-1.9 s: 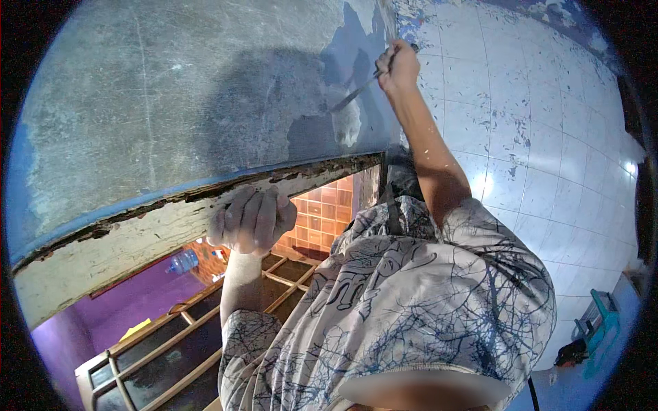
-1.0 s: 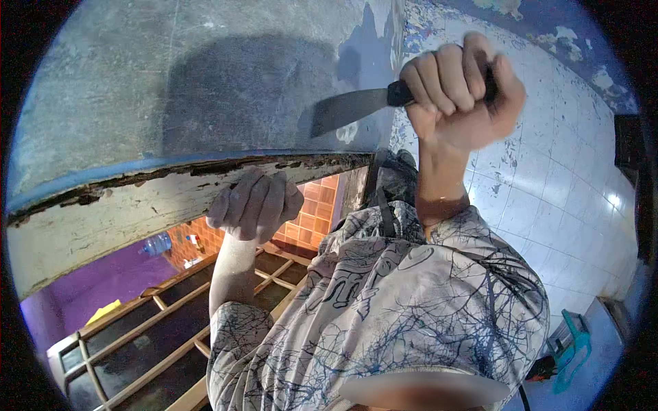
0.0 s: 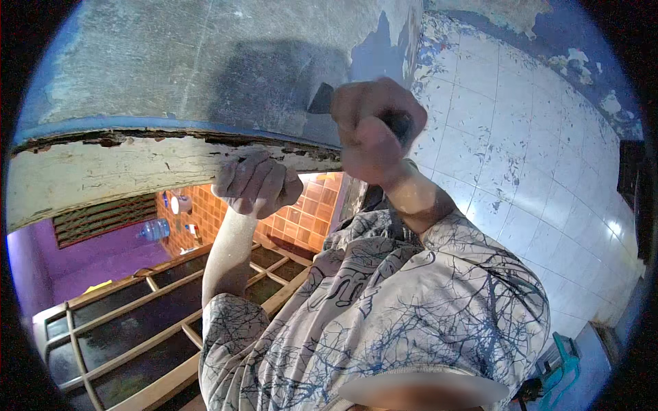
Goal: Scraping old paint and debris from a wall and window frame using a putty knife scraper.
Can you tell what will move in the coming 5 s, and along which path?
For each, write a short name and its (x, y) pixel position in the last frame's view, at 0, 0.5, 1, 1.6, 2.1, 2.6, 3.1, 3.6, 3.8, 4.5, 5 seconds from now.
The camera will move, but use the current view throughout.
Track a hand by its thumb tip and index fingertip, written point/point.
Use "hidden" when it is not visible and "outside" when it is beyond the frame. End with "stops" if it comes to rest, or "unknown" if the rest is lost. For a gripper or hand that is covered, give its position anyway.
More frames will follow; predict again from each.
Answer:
black-handled putty knife scraper: (327, 100) (341, 124) (322, 123) (326, 131) (319, 142) (334, 143) (314, 142) (321, 153) (332, 158) (358, 146) (314, 137)
left hand: (282, 167)/(277, 170) (284, 175)/(283, 172) (287, 176)/(282, 173) (287, 180)/(282, 176) (283, 171)/(280, 171) (288, 178)/(282, 171) (289, 168)/(283, 163) (145, 179)/(130, 159) (203, 144)/(214, 129) (296, 204)/(303, 204) (256, 161)/(191, 147)
right hand: (390, 119)/(374, 130) (347, 117)/(360, 132) (385, 142)/(372, 150) (407, 165)/(377, 167) (378, 199)/(364, 180) (397, 181)/(373, 172) (396, 194)/(370, 177) (372, 117)/(376, 132) (362, 118)/(372, 136) (388, 96)/(392, 119) (361, 116)/(363, 130)

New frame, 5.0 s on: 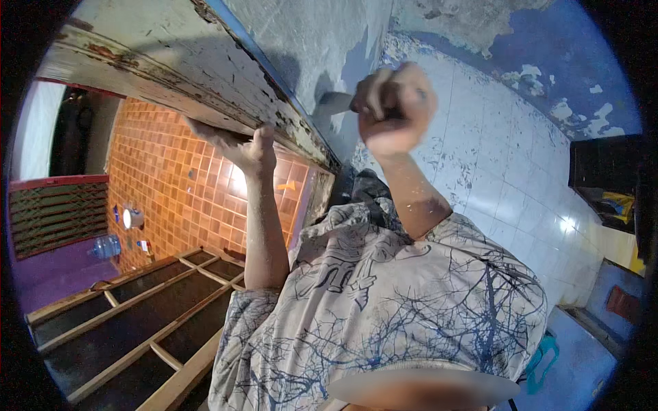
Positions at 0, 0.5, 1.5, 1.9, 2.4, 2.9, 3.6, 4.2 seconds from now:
black-handled putty knife scraper: (344, 102) (336, 92) (358, 99) (334, 100) (352, 106) (364, 107) (340, 92) (371, 78)
left hand: (271, 126)/(185, 117) (286, 113)/(190, 110) (265, 117)/(214, 101) (281, 121)/(203, 103) (272, 121)/(224, 104) (270, 117)/(215, 104) (277, 119)/(219, 100) (270, 128)/(227, 112)
right hand: (393, 86)/(386, 102) (369, 95)/(369, 98) (440, 103)/(411, 112) (367, 99)/(360, 105) (411, 115)/(394, 125) (438, 129)/(409, 132) (356, 78)/(358, 92) (432, 56)/(425, 68)

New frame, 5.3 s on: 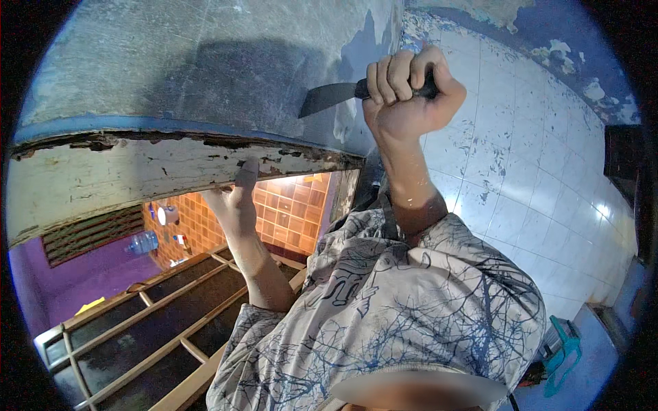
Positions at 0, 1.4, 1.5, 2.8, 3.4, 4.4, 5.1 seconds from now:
black-handled putty knife scraper: (347, 91) (343, 107) (346, 108) (330, 117) (314, 126) (312, 134) (462, 179)
left hand: (248, 161)/(206, 144) (243, 154)/(190, 140) (243, 152)/(190, 138) (250, 157)/(204, 142) (250, 154)/(200, 136) (246, 152)/(203, 138) (253, 151)/(196, 147)
right hand: (451, 68)/(424, 82) (447, 87)/(419, 101) (432, 80)/(408, 97) (414, 90)/(409, 118) (351, 92)/(349, 110) (326, 118)/(331, 128) (435, 143)/(443, 149)

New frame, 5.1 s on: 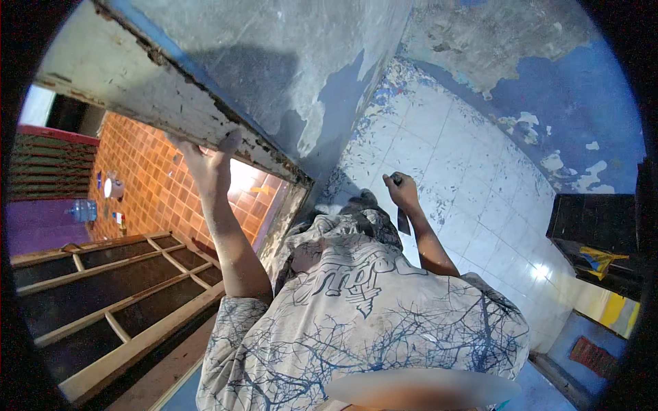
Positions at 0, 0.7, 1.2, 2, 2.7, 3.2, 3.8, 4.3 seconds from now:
black-handled putty knife scraper: (402, 214) (431, 205) (444, 202) (348, 197) (322, 101) (331, 82) (346, 65) (342, 73)
left hand: (233, 134)/(183, 114) (213, 144)/(178, 134) (172, 165)/(181, 160) (178, 160)/(171, 151) (183, 174)/(172, 163) stops
right hand: (384, 178)/(391, 185) (436, 223)/(434, 226) (439, 173)/(440, 185) (329, 192)/(337, 186) (309, 153)/(327, 147) (323, 131)/(338, 124) (342, 95)/(353, 102) (341, 96)/(350, 101)

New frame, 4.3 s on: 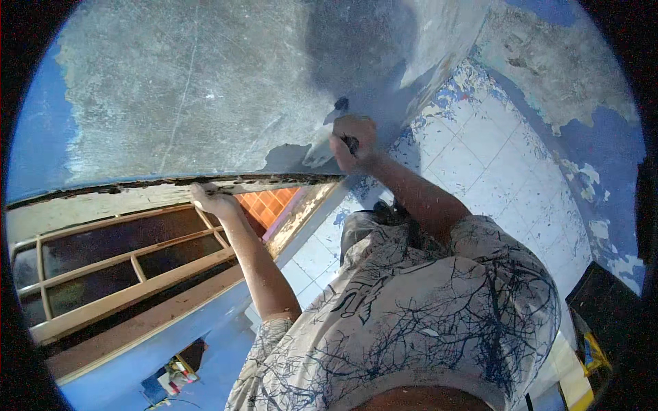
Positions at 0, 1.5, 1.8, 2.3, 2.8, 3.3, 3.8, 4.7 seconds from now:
black-handled putty knife scraper: (341, 108) (355, 130) (344, 121) (371, 111) (376, 115) (368, 120) (358, 124) (353, 128)
left hand: (189, 185)/(190, 169) (200, 166)/(191, 161) (191, 176)/(196, 159) (214, 182)/(184, 170) (186, 188)/(180, 169) (188, 179)/(185, 160) (209, 181)/(191, 176) (251, 213)/(226, 192)
right hand: (334, 137)/(345, 143) (389, 115)/(382, 128) (387, 158)/(378, 169) (432, 138)/(415, 145) (428, 145)/(414, 151) (419, 145)/(405, 152) (397, 142)/(388, 148) (386, 122)/(380, 133)

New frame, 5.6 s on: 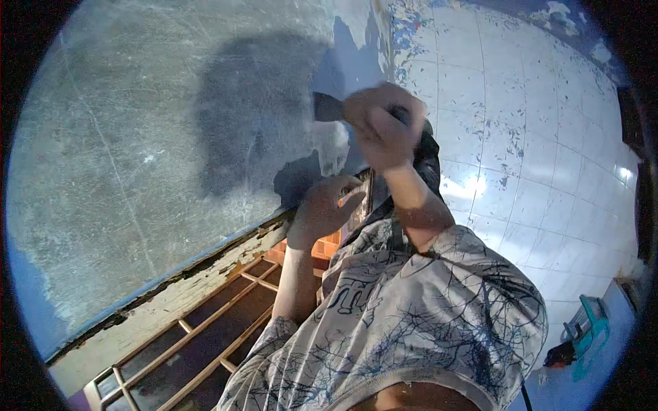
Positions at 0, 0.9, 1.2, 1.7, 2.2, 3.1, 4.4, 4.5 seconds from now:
black-handled putty knife scraper: (336, 109) (329, 91) (323, 83) (334, 94) (337, 86) (329, 106) (343, 83) (347, 84)
left hand: (362, 197)/(357, 188) (380, 197)/(374, 171) (380, 196)/(376, 170) (374, 192)/(368, 167) (377, 192)/(371, 172) (378, 201)/(373, 175) (376, 193)/(371, 174) (374, 193)/(373, 178)
right hand: (368, 118)/(363, 128) (350, 71)/(354, 83) (351, 55)/(360, 69) (394, 64)/(371, 85) (403, 66)/(387, 85) (381, 87)/(370, 105) (440, 60)/(407, 79) (415, 55)/(391, 77)

